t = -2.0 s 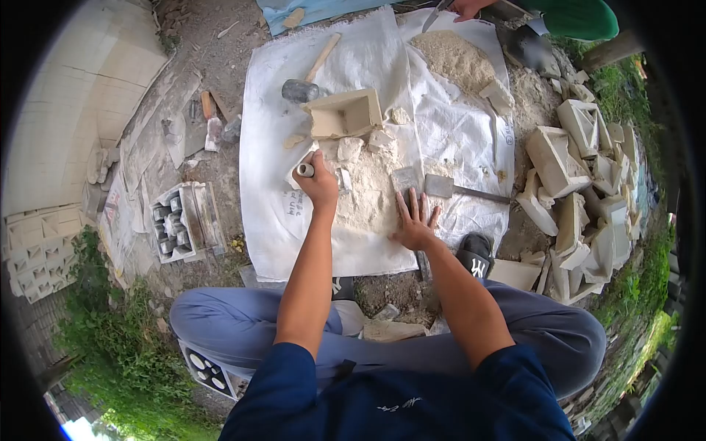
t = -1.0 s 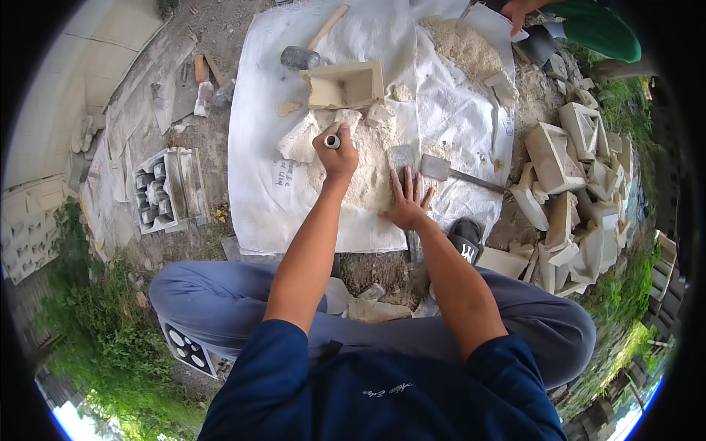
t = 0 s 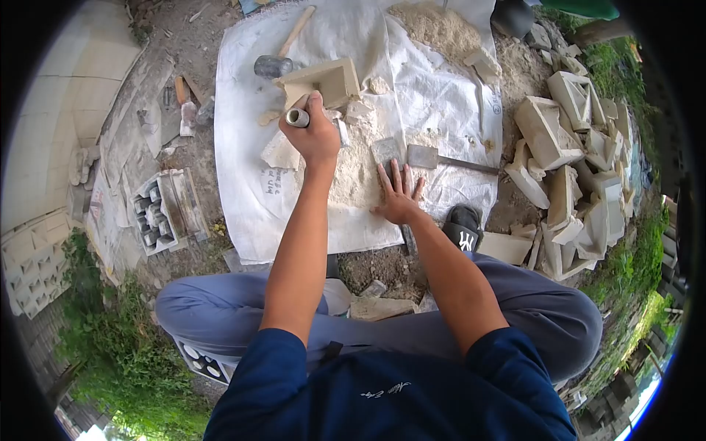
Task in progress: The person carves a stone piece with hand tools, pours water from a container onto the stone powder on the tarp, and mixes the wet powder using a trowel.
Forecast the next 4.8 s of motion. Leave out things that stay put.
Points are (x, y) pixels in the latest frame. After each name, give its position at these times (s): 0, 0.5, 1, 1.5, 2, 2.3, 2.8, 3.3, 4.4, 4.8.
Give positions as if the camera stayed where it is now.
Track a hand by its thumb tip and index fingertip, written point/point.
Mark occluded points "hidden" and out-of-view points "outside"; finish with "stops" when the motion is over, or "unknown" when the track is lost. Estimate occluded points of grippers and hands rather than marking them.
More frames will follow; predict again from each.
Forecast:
metal hammer with pipe handle: (328, 129) (327, 146) (316, 169) (323, 173) (329, 161) (318, 164) (326, 162) (330, 168) (309, 193) (319, 174)
left hand: (313, 98)/(321, 113) (314, 120)/(313, 147) (300, 147)/(307, 168) (304, 147)/(307, 170) (329, 136)/(330, 157) (292, 142)/(301, 162) (304, 138)/(309, 165) (310, 145)/(317, 169) (284, 177)/(290, 201) (302, 145)/(304, 169)

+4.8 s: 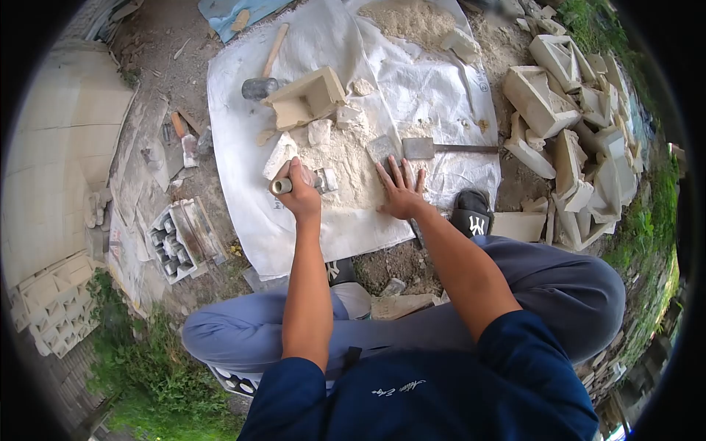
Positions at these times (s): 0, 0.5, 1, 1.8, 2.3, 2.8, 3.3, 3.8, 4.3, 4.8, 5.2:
metal hammer with pipe handle: (314, 182) (315, 172) (318, 165) (295, 165) (305, 163) (297, 161) (305, 163) (302, 161) (296, 174) (287, 194) (292, 198)
left hand: (293, 157)/(300, 180) (292, 151)/(297, 173) (292, 143)/(298, 165) (281, 144)/(283, 165) (286, 139)/(292, 152) (281, 141)/(285, 152) (282, 143)/(287, 165) (284, 143)/(289, 164) (279, 156)/(281, 178) (267, 181)/(271, 201) (265, 182)/(271, 203)

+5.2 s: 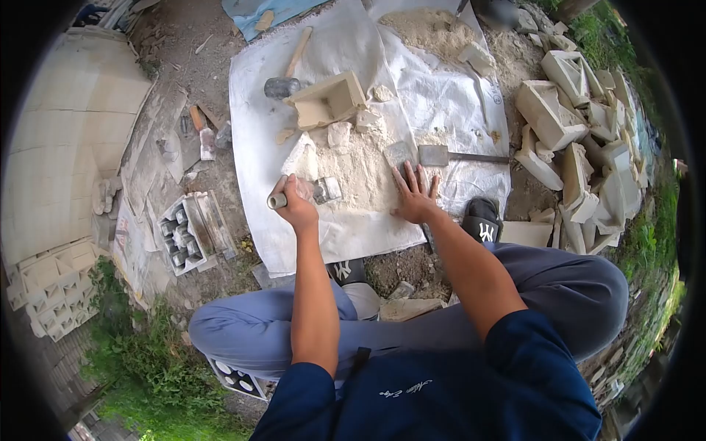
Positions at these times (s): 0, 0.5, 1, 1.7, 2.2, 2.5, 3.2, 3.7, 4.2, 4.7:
metal hammer with pipe handle: (313, 193) (319, 179) (323, 166) (323, 156) (329, 172) (344, 183) (331, 164) (328, 177) (337, 176) (337, 203)
left hand: (288, 176)/(292, 197) (297, 155)/(299, 175) (301, 144)/(302, 160) (299, 136)/(303, 146) (312, 148)/(316, 175) (339, 164)/(338, 183) (314, 136)/(317, 162) (314, 146)/(319, 171) (327, 151)/(327, 173) (324, 185)/(328, 206)

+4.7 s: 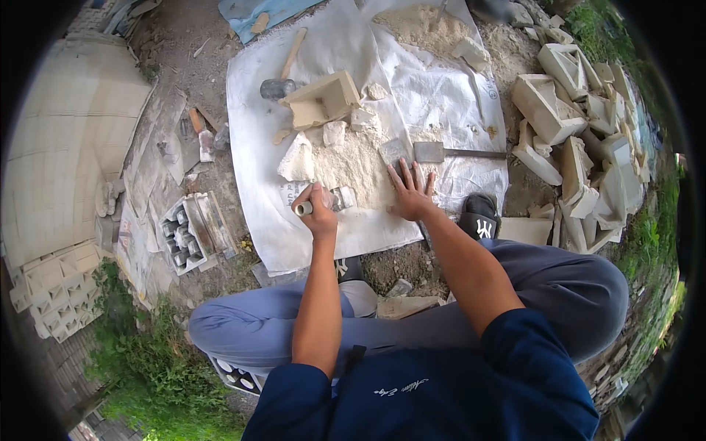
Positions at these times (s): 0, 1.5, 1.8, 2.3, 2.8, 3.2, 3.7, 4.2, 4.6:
metal hammer with pipe handle: (330, 201) (334, 166) (340, 168) (343, 164) (358, 173) (343, 178) (339, 193) (349, 197) (360, 189)
left hand: (316, 183)/(321, 204) (321, 145)/(327, 162) (332, 151)/(335, 162) (344, 147)/(342, 164) (369, 154)/(361, 172) (355, 168)/(348, 177) (348, 189)/(347, 178) (315, 197)/(316, 192) (288, 193)/(284, 190)

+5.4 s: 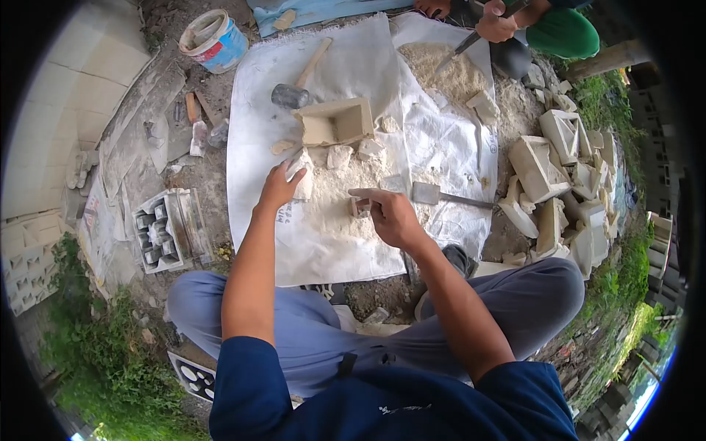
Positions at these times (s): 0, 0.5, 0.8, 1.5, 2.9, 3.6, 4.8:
metal hammer with pipe handle: (367, 205) (368, 203) (380, 212) (388, 222) (362, 225) (359, 225) (370, 221)
large white wedge-shaped stone chunk: (302, 175) (302, 179) (315, 196) (333, 214) (321, 216) stops
left hand: (304, 171)/(290, 159) (311, 162)/(293, 152) (312, 179)/(295, 171) (320, 200)/(308, 208) (331, 218)/(303, 202) stops
right hand: (376, 207)/(355, 193) (387, 201)/(364, 187) (411, 205)/(401, 199) (395, 244)/(407, 258) (371, 242)/(382, 263) (368, 246)/(383, 264) (376, 238)/(387, 256)

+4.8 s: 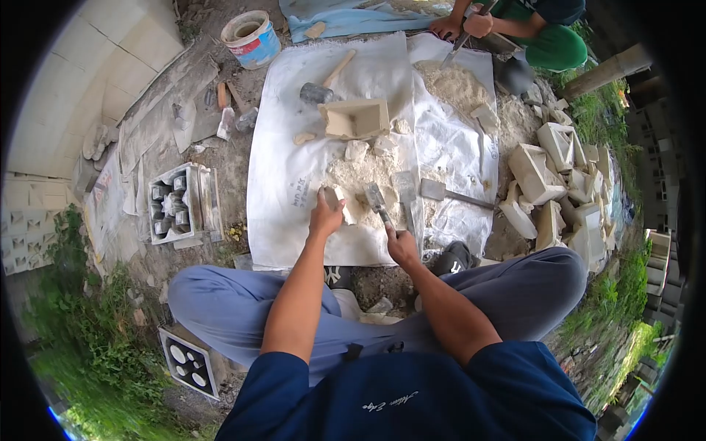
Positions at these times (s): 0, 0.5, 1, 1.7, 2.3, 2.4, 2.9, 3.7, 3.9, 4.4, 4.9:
metal hammer with pipe handle: (381, 208) (372, 210) (371, 205) (372, 193) (371, 216) (374, 212) (371, 217) (371, 182) (367, 199) (400, 192) (398, 214)
large white wedge-shaped stone chunk: (336, 202) (335, 201) (335, 202) (334, 202) (336, 202) (335, 201) (334, 200) (336, 202) (334, 204) (308, 190) (310, 184)
left hand: (345, 200)/(320, 186) (343, 200)/(320, 185) (344, 200)/(320, 186) (343, 201)/(320, 186) (343, 201)/(321, 186) (342, 201)/(320, 186) (342, 201)/(320, 186) (348, 210)/(319, 189) (346, 211)/(318, 188) (317, 191)/(287, 175) (319, 182)/(300, 162)
right hand: (386, 223)/(394, 244) (380, 223)/(391, 244) (379, 218)/(390, 243) (378, 215)/(384, 235) (378, 232)/(387, 251) (382, 228)/(389, 248) (380, 234)/(390, 254) (378, 203)/(385, 229) (375, 212)/(384, 238) (396, 211)/(399, 230) (395, 238)/(398, 249)

